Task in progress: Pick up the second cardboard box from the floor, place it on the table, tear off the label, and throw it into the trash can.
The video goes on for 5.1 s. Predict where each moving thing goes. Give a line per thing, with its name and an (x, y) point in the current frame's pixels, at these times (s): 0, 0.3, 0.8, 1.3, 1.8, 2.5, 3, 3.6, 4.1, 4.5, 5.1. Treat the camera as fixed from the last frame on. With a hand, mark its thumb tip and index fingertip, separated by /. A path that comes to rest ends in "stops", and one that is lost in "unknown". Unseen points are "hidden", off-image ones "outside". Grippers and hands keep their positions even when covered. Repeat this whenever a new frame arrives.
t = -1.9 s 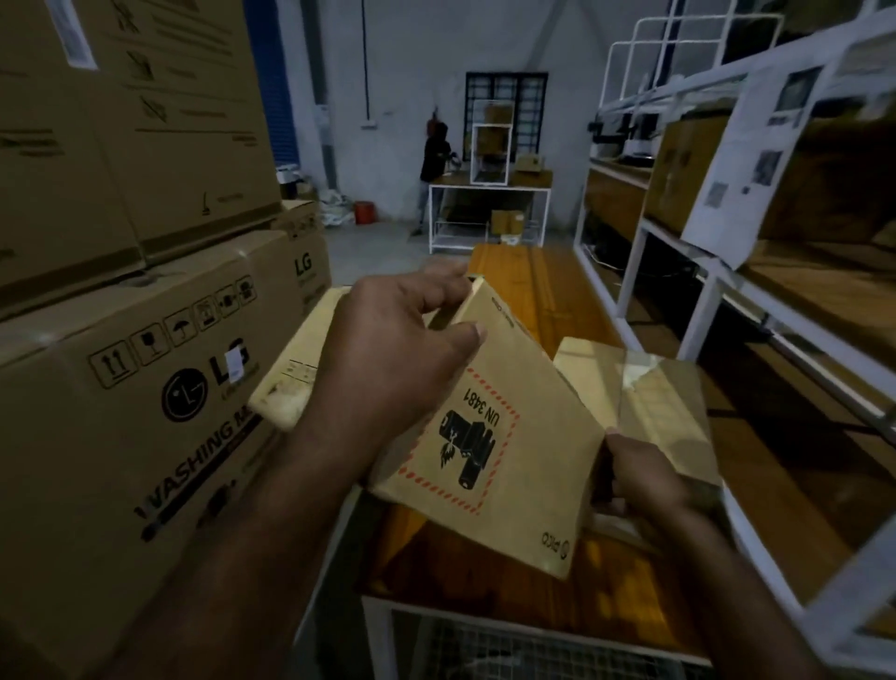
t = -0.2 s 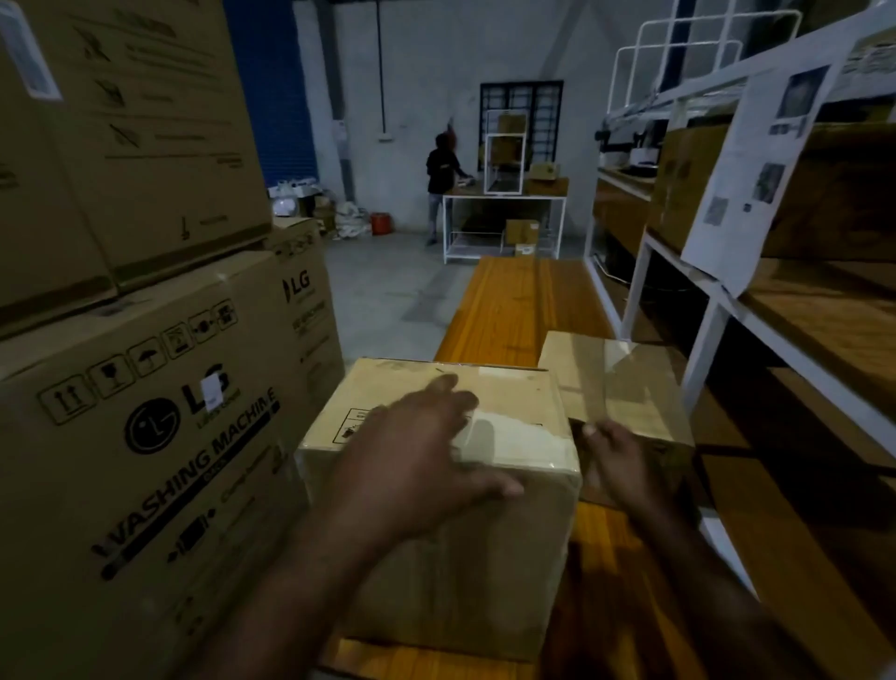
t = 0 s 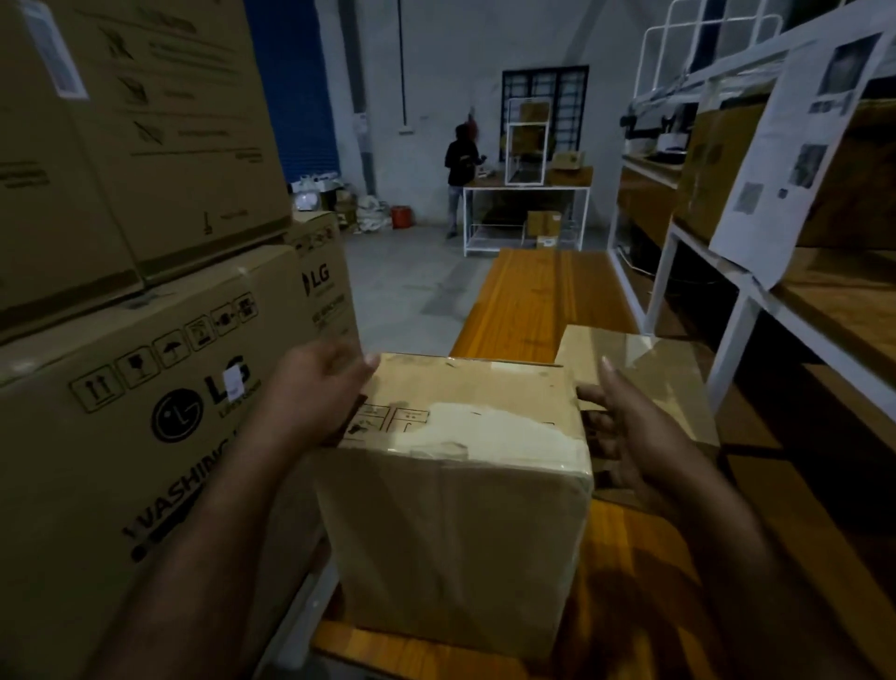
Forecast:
PICO cardboard box with UN 3481 mark: (455, 491) (469, 451) (509, 453) (484, 468) (467, 492) (431, 516) (432, 509) (432, 500) (433, 493) stops
small white barcode label: hidden hidden (422, 443) (424, 456) (407, 478) (398, 501) (403, 487) (402, 484) (399, 480) stops
left hand: (382, 352)/(371, 351) (378, 378)/(387, 382) (526, 484)/(487, 406) (528, 509)/(509, 456) (407, 461)/(418, 472) (418, 428)/(443, 397) (379, 392)/(382, 385) (376, 489)/(364, 479) (368, 493)/(337, 487) (365, 488)/(331, 487) (346, 471)/(340, 449)
right hand: (592, 363)/(560, 389) (566, 387)/(553, 373) (630, 395)/(629, 371) (575, 389)/(557, 392) (546, 436)/(547, 461) (460, 551)/(491, 592) (434, 475)/(448, 415) (431, 466)/(449, 425) stops

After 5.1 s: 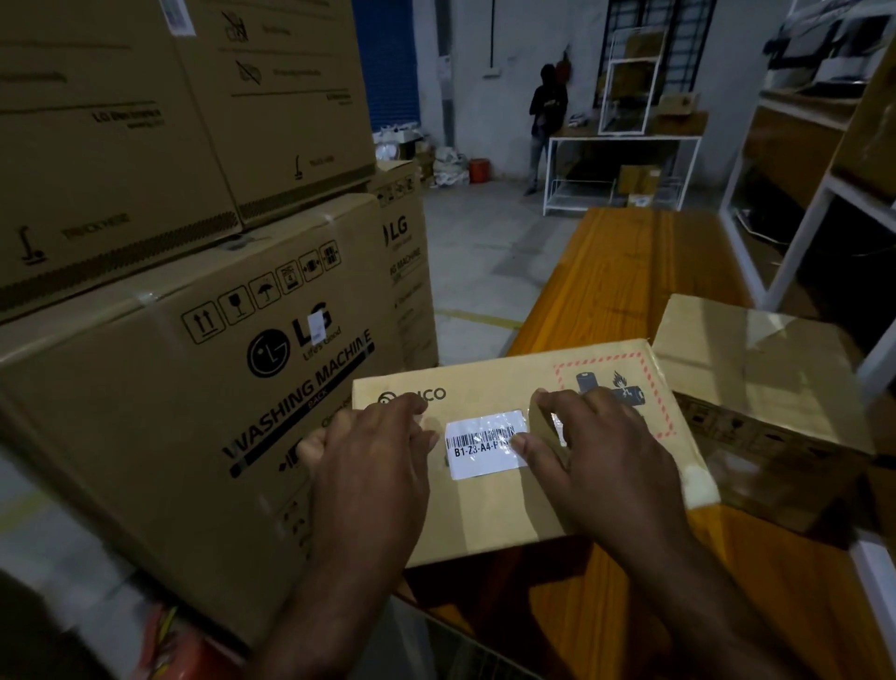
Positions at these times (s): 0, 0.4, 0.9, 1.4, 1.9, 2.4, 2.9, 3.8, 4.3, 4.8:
small white barcode label: (486, 443) (470, 448) (475, 442) (480, 445) (481, 443) (485, 445) (491, 440) (504, 441) (505, 452) (503, 454)
left hand: (432, 430)/(427, 407) (422, 415)/(429, 404) (468, 433)/(448, 394) (439, 419)/(450, 429) (463, 407)/(455, 414) (481, 414)/(455, 427) (483, 418)/(469, 420) (501, 423)/(489, 434) (525, 436)/(494, 416) (525, 423)/(516, 423)
right hand: (519, 432)/(538, 393) (468, 436)/(465, 385) (468, 433)/(463, 399) (480, 417)/(470, 402) (478, 413)/(473, 403) (474, 417)/(476, 413) (491, 414)/(487, 409) (548, 395)/(535, 392) (558, 400)/(540, 389) (547, 433)/(532, 410)

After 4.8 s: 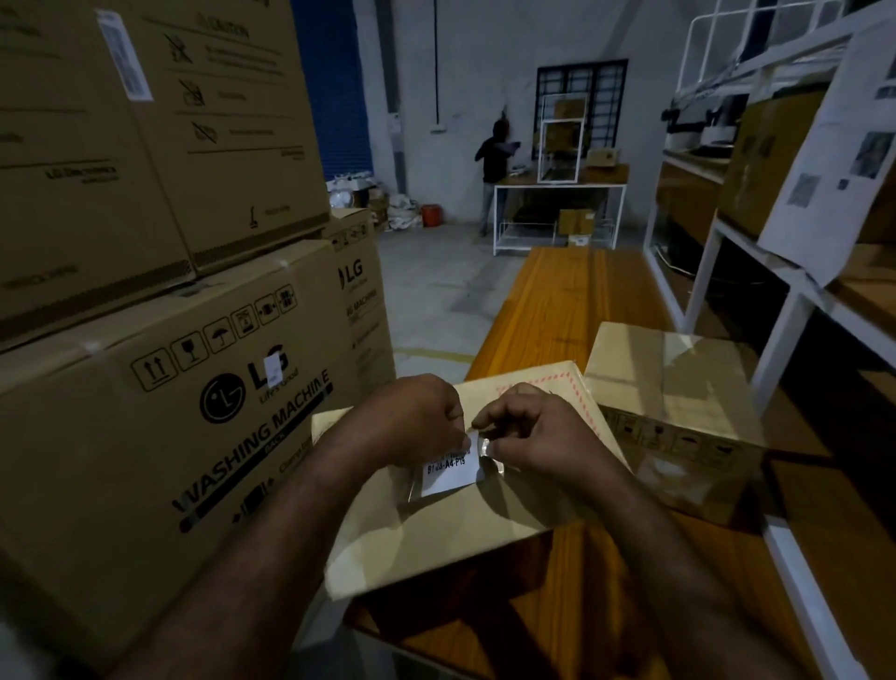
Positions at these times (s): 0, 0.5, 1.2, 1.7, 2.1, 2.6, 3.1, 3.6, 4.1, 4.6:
PICO cardboard box with UN 3481 mark: (469, 484) (467, 473) (466, 473) (469, 471) (471, 478) (459, 459) (462, 457) (462, 455) (458, 463) (449, 458)
small white barcode label: (452, 467) (449, 461) (450, 452) (453, 456) (433, 405) (418, 362) (411, 351) (406, 350) (412, 352) (413, 357)
left hand: (470, 437)/(462, 438) (472, 430)/(464, 433) (468, 443)/(456, 434) (468, 443)/(458, 439) (445, 383)/(438, 393) (415, 324)/(413, 375) (401, 324)/(383, 376) (393, 317)/(387, 369) (400, 317)/(397, 362) (400, 323)/(403, 364)
right hand: (490, 445)/(476, 426) (483, 431)/(483, 431) (494, 439)/(483, 428) (495, 439)/(496, 430) (507, 428)/(508, 414) (441, 419)/(469, 424) (420, 420)/(438, 428) (394, 460)/(423, 440) (352, 533)/(441, 471) (372, 510)/(450, 436)

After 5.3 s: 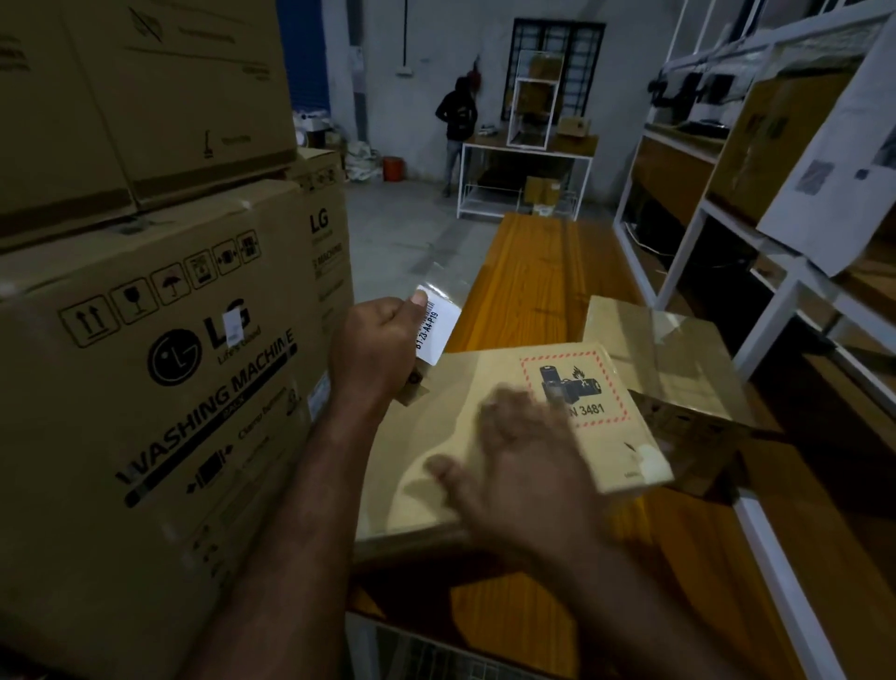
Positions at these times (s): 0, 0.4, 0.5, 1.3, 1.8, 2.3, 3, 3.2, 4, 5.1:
PICO cardboard box with UN 3481 mark: (504, 446) (504, 452) (511, 455) (484, 462) (508, 340) (693, 320) (699, 282) (699, 282) hidden hidden
small white barcode label: (434, 324) (433, 327) (440, 330) (386, 325) (336, 269) (558, 282) (605, 329) (593, 330) (298, 579) outside
left hand: (423, 292)/(408, 340) (424, 292)/(406, 341) (425, 294)/(412, 343) (371, 289)/(391, 322) (307, 216)/(345, 254) (549, 266)/(566, 281) (602, 306)/(610, 332) (589, 305)/(597, 333) (280, 610)/(280, 608) outside
right hand: (439, 443)/(474, 390) (465, 444)/(479, 407) (458, 467)/(503, 427) (570, 408)/(597, 377) (642, 327)/(663, 330) (759, 393)/(812, 386) (678, 347)/(737, 352) (698, 352)/(741, 363) (329, 539)/(330, 535) outside

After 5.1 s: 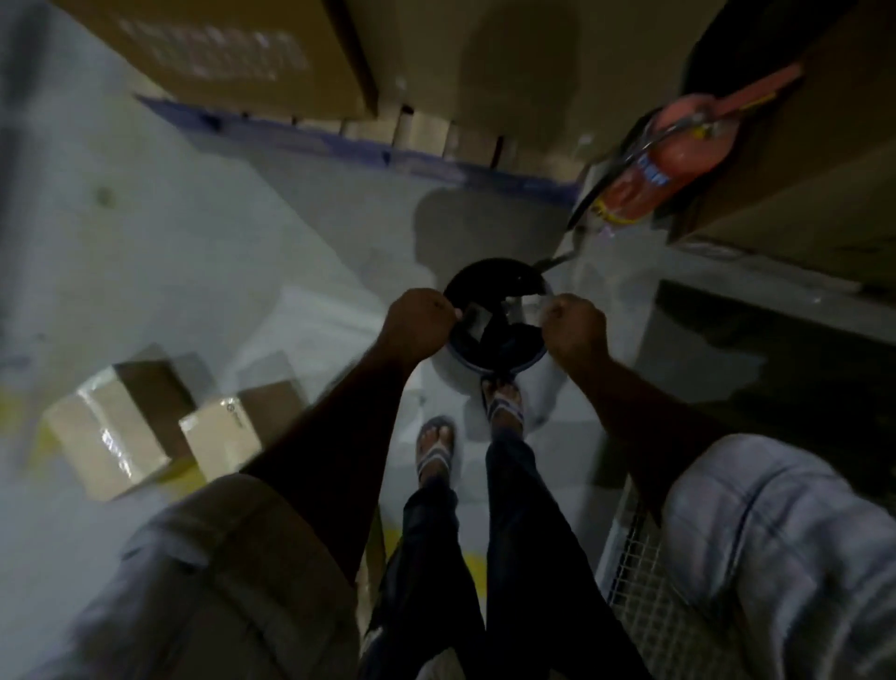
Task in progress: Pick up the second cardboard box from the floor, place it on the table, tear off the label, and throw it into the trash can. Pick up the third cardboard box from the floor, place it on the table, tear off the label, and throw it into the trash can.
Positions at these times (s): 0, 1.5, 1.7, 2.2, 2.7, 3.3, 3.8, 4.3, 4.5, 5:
small white barcode label: (529, 310) (498, 326) (494, 318) (491, 316) hidden hidden hidden hidden hidden hidden
taped PICO cardboard box with large barcode label: (241, 428) (241, 428) (241, 428) (241, 428) (241, 428) (241, 428) (238, 459) (259, 450) (253, 428) (166, 370)
left hand: (456, 312)/(444, 330) (463, 345)/(457, 351) (453, 351)/(446, 357) (444, 358)/(432, 377) (408, 360)/(413, 382) (239, 459)/(246, 469) (209, 515)/(214, 517) (232, 498)/(245, 495) (226, 469)/(226, 495) outside
right hand: (555, 321)/(551, 319) (510, 331)/(505, 315) (504, 333)/(505, 329) (506, 335)/(498, 315) (472, 344)/(473, 336) (257, 436)/(266, 412) (211, 436)/(214, 413) (244, 426)/(234, 389) (217, 402)/(231, 359) (81, 323)/(173, 309)

